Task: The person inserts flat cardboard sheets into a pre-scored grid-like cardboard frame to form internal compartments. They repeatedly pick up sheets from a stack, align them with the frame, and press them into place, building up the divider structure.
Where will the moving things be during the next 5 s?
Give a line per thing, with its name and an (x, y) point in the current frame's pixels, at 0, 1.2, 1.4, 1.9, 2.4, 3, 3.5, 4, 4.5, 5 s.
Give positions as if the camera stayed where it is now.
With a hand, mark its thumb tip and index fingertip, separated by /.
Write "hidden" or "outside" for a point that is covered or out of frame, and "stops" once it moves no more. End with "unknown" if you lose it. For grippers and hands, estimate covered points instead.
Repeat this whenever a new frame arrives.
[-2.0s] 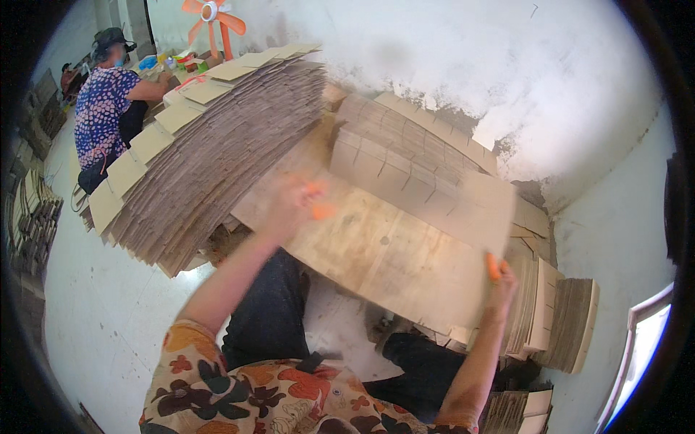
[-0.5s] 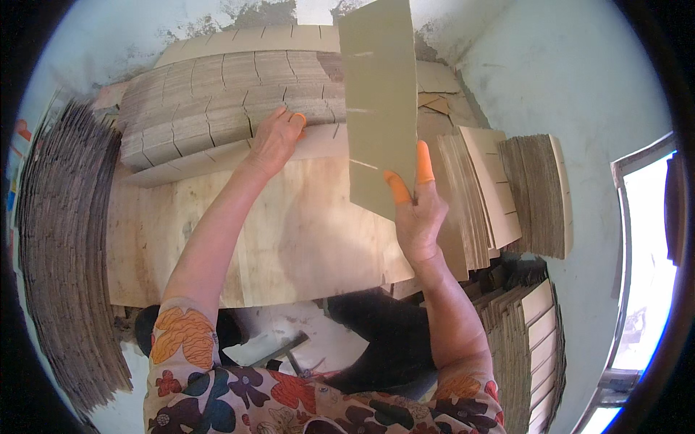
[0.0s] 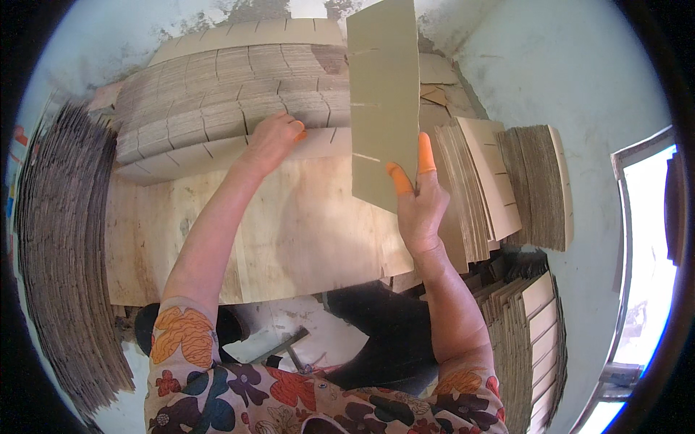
short slotted cardboard strip: (384, 106) (369, 106) (366, 110) (371, 115) (362, 105) (358, 111) (357, 112) (352, 113) (354, 114) (357, 121)
long slotted cardboard strip: (228, 154) (261, 178) (257, 188) (297, 210) (309, 220) (306, 230) (307, 232) (310, 235) (312, 238) (312, 244)
long slotted cardboard strip: hidden (237, 141) (237, 141) (237, 141) (231, 142) (253, 174) (289, 187) (296, 189) (298, 195) (297, 198)
left hand: (299, 138)/(295, 135) (308, 163)/(314, 158) (314, 167)/(322, 161) (331, 168)/(316, 146) (286, 124)/(293, 117) (316, 148)/(322, 142) (298, 123)/(291, 102) (288, 113)/(290, 110) (293, 107)/(294, 103) (303, 106)/(303, 101)
right hand: (394, 169)/(426, 134) (384, 172)/(413, 135) (382, 176)/(406, 137) (384, 193)/(398, 153) (381, 192)/(398, 150) (382, 202)/(392, 156) (384, 211)/(392, 170) (384, 217)/(393, 172) (384, 221)/(393, 174) (392, 221)/(396, 174)

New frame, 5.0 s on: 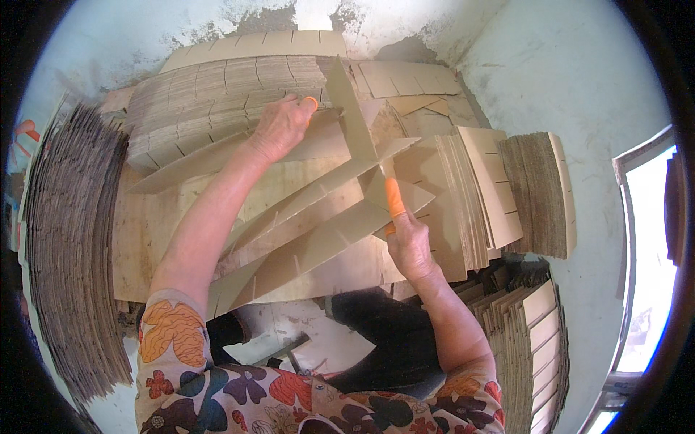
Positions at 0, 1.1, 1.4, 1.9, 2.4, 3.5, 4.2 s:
short slotted cardboard strip: (356, 130) (378, 181) (380, 180) (367, 220) (371, 254) stops
long slotted cardboard strip: (309, 246) (316, 310) (317, 313) (311, 307) (313, 341) (293, 306) (290, 322)
long slotted cardboard strip: (299, 203) (306, 210) (303, 210) (295, 228) (271, 229) stops
long slotted cardboard strip: (233, 152) (238, 188) (234, 179) (226, 209) (249, 224) stops
short slotted cardboard strip: hidden hidden hidden hidden (434, 199) (456, 190) (414, 196)
left hand: (306, 116)/(306, 111) (311, 139)/(318, 132) (311, 130)/(316, 124) (303, 172)/(302, 165) (260, 298)/(250, 269) (256, 278)/(256, 271) (280, 289)/(279, 269)
right hand: (391, 228)/(394, 181) (396, 252)/(399, 203) (403, 253)/(400, 204) (406, 248)/(395, 220) (449, 225)/(471, 206) (463, 211)/(482, 209) (450, 221)/(479, 184)

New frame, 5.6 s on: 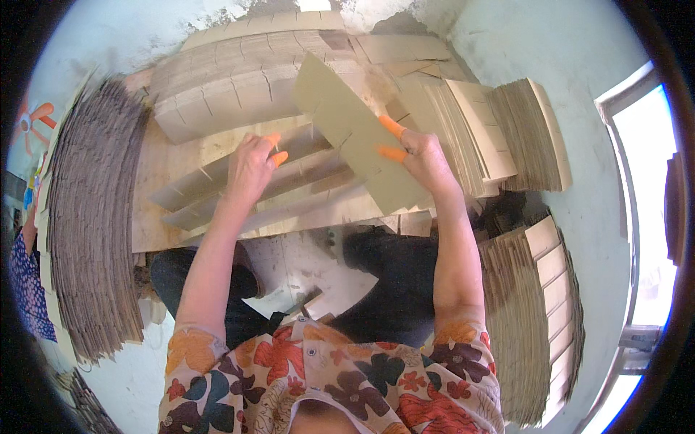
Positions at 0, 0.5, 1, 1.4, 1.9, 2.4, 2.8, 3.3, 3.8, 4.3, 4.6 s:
long slotted cardboard strip: (288, 210) (288, 210) (288, 210) (288, 210) (285, 216) (288, 217) (290, 212) (294, 212) (305, 211) (279, 218) (269, 225)
long slotted cardboard strip: (225, 170) (269, 148) (258, 149) stops
short slotted cardboard strip: (353, 136) (344, 159) stops
short slotted cardboard strip: hidden hidden (421, 130) (431, 126) (323, 131) (304, 146) (301, 161) (310, 173) stops
short slotted cardboard strip: hidden hidden hidden hidden hidden hidden hidden hidden (431, 134) (352, 103) (253, 162)
left hand: (286, 156)/(280, 141) (280, 134)/(278, 134) (252, 182)/(246, 156) (241, 212)/(230, 190) (286, 217)/(282, 196) (288, 209)/(289, 203) (290, 203)/(290, 197) (287, 214)/(284, 198) (259, 227)/(251, 205) (257, 223)/(254, 212) (259, 219)/(258, 212)
right hand: (384, 153)/(385, 122) (364, 162)/(356, 154) (439, 165)/(457, 140) (451, 165)/(469, 152) (387, 170)/(393, 129) (355, 182)/(350, 147) (342, 190)/(336, 173) (373, 178)/(370, 169) (447, 168)/(462, 157) (400, 150)/(421, 113) (314, 186)/(314, 145)

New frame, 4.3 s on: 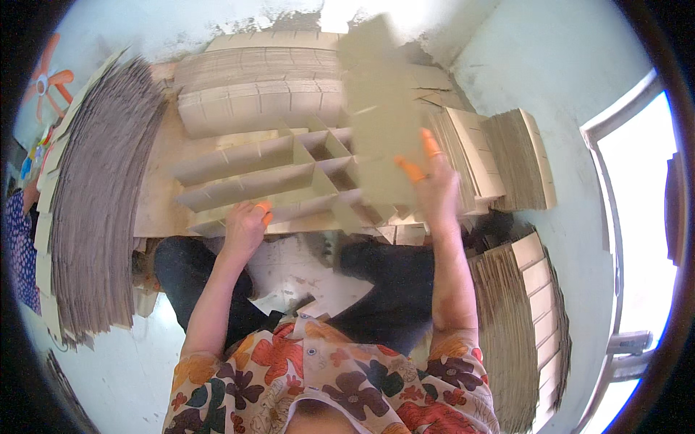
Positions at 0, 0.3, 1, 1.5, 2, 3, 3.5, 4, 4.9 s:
long slotted cardboard strip: (299, 208) (292, 213) (294, 211) (311, 207) (314, 204) (267, 217) (267, 214) (317, 202) (311, 201)
short slotted cardboard strip: (380, 114) (292, 151) (281, 179) stops
short slotted cardboard strip: hidden hidden hidden hidden (431, 151) (248, 158) (243, 180) (247, 187) (241, 180)
left hand: (268, 219)/(268, 207) (271, 215)/(272, 208) (275, 209)/(275, 203) (271, 217)/(266, 197) (260, 220)/(256, 200) (238, 218)/(238, 214) (237, 215)/(239, 213) (239, 212)/(240, 208) (236, 215)/(234, 207)
right hand: (408, 160)/(427, 131) (333, 184)/(337, 149) (309, 202)/(300, 173) (423, 162)/(427, 149) (443, 187)/(457, 179) (298, 193)/(300, 151) (276, 196)/(271, 181) (274, 215)/(270, 192) (449, 187)/(461, 184)

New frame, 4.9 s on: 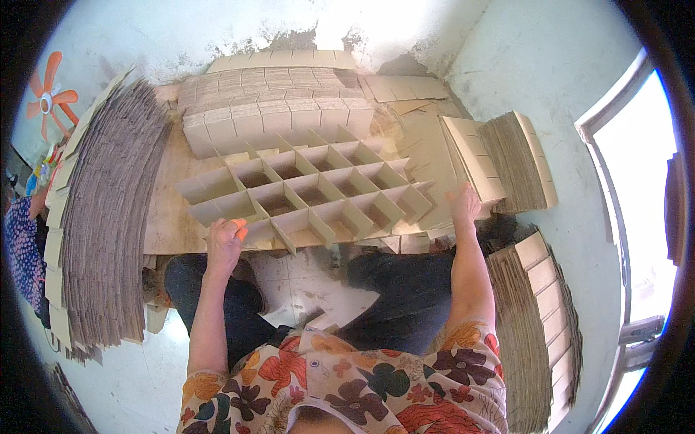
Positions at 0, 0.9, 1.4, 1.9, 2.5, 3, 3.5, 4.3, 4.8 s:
long slotted cardboard strip: (315, 215) (295, 222) (327, 213) (321, 214) (304, 215) (307, 215) (299, 215) hidden hidden
short slotted cardboard strip: (432, 163) (282, 139) (218, 179) (220, 192) (218, 198) (220, 204) (222, 207) hidden hidden
left hand: (244, 232)/(241, 224) (223, 240)/(213, 220) (224, 238)/(223, 231) (225, 237)/(223, 230) (225, 232)/(224, 226) (227, 232)/(225, 226) (227, 233)/(223, 224) (234, 183)/(237, 175) (51, 231)/(47, 221)
right hand: (449, 194)/(462, 190) (332, 188)/(344, 149) (254, 208)/(254, 176) (254, 215)/(248, 193) (246, 220)/(245, 210) (244, 218)/(242, 207) (244, 227)/(246, 215) (323, 193)/(307, 177) (428, 169)/(426, 159)

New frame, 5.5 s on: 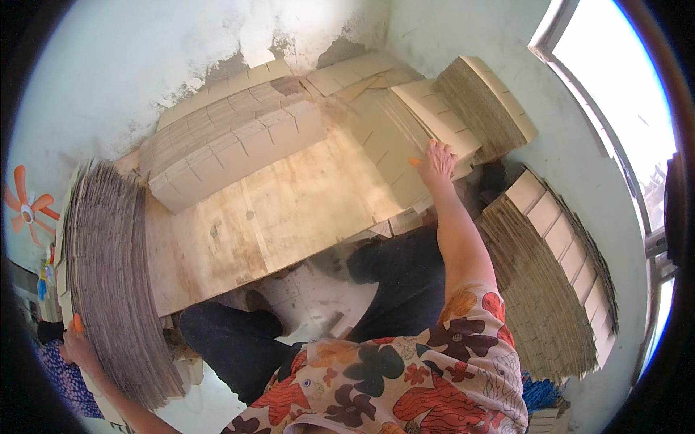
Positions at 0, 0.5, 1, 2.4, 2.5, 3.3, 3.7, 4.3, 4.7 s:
short slotted cardboard strip: (389, 146) (397, 144) (320, 93) (296, 98) (297, 99) (293, 102) (294, 101) (291, 105) (288, 109)
long slotted cardboard strip: (241, 155) (241, 155) (241, 155) (260, 191) (260, 191) (297, 190) (300, 199) (299, 204) (299, 206)
long slotted cardboard strip: hidden hidden hidden (232, 145) (232, 145) (226, 156) (233, 159) (237, 169) (231, 168)
left hand: (75, 327)/(69, 322) (137, 276)/(130, 270) (234, 170)/(225, 154) (301, 148)/(305, 144) (306, 149)/(309, 144) (273, 130)/(272, 125) (279, 135)/(277, 133) (278, 139)/(278, 135) (279, 141)/(279, 134)
right hand: (415, 160)/(431, 148) (422, 150)/(428, 149) (352, 117)/(358, 106) (337, 136)/(334, 114) (337, 139)/(334, 115) (339, 148)/(333, 123) (341, 151)/(335, 121) (341, 157)/(331, 124) (349, 154)/(332, 127)

